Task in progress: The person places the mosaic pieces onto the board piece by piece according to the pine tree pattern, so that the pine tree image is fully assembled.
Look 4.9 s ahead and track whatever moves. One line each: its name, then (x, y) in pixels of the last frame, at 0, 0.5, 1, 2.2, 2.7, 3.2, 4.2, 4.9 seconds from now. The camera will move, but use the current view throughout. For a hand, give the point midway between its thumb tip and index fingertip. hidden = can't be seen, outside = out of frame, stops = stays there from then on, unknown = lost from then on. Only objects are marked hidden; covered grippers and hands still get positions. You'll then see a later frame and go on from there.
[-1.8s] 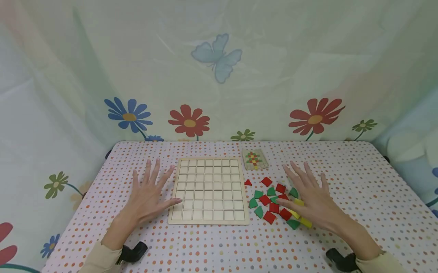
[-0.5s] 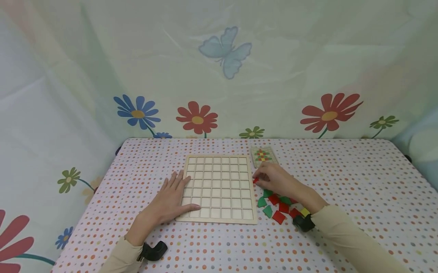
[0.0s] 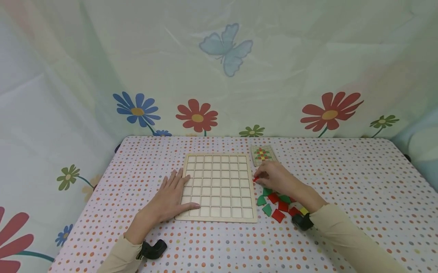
red triangle mosaic piece: (255, 179) (257, 179) (248, 166) (215, 159) stops
right hand: (265, 180) (266, 181) (257, 168) (225, 158) (224, 157) (224, 159) (272, 193) (272, 194)

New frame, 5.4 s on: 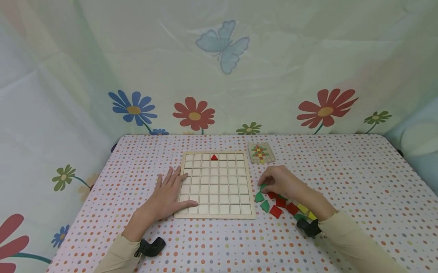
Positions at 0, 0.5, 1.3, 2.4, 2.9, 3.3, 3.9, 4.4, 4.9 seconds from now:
green quarter-circle mosaic piece: (264, 187) (261, 186) (218, 167) (205, 165) stops
right hand: (270, 190) (267, 188) (226, 168) (213, 162) (213, 162) (215, 163) (222, 171) (285, 190) (277, 197)

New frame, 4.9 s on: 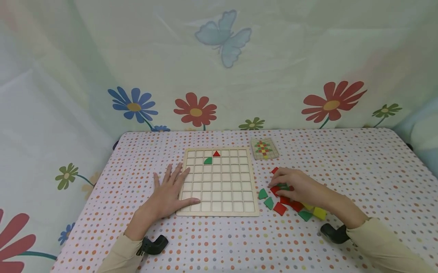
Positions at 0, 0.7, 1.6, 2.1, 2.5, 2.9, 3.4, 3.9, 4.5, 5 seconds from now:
red square mosaic piece: (275, 190) (274, 192) (277, 185) (239, 166) (218, 159) stops
right hand: (281, 194) (281, 198) (282, 191) (247, 165) (227, 158) (223, 158) (223, 158) (223, 158) (223, 159) (237, 168)

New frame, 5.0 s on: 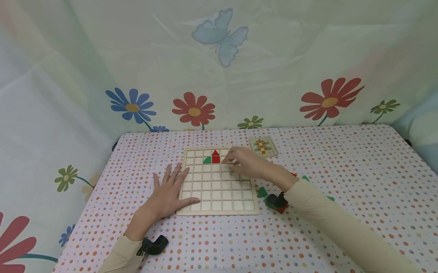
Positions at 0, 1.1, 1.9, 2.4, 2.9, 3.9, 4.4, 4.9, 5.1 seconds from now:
green quarter-circle mosaic piece: hidden (282, 181) (282, 179) (283, 179) (263, 169) (229, 157) (225, 159) stops
right hand: (236, 167) (290, 184) (292, 183) (289, 185) (271, 174) (237, 157) (232, 157) stops

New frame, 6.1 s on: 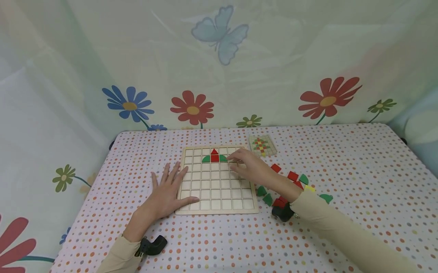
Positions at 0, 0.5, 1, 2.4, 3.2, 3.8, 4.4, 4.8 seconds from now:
green quarter-circle mosaic piece: (261, 191) (261, 191) (260, 190) (237, 177) (196, 167) stops
right hand: (239, 165) (269, 192) (267, 192) (245, 180) (206, 165) stops

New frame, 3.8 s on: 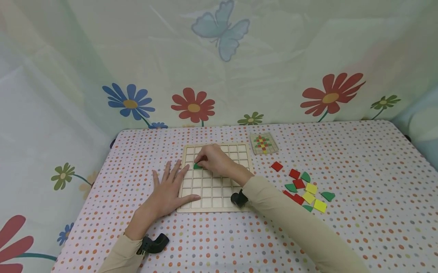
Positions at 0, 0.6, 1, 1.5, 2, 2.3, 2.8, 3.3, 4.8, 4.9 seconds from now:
red square mosaic piece: (276, 166) (276, 166) (276, 166) (276, 166) (276, 166) (276, 165) (276, 164) (279, 164) (267, 160) (261, 159)
right hand: (205, 164) (205, 165) (209, 165) (207, 166) (220, 169) (257, 168) (282, 167) (286, 165) (275, 163) (269, 161)

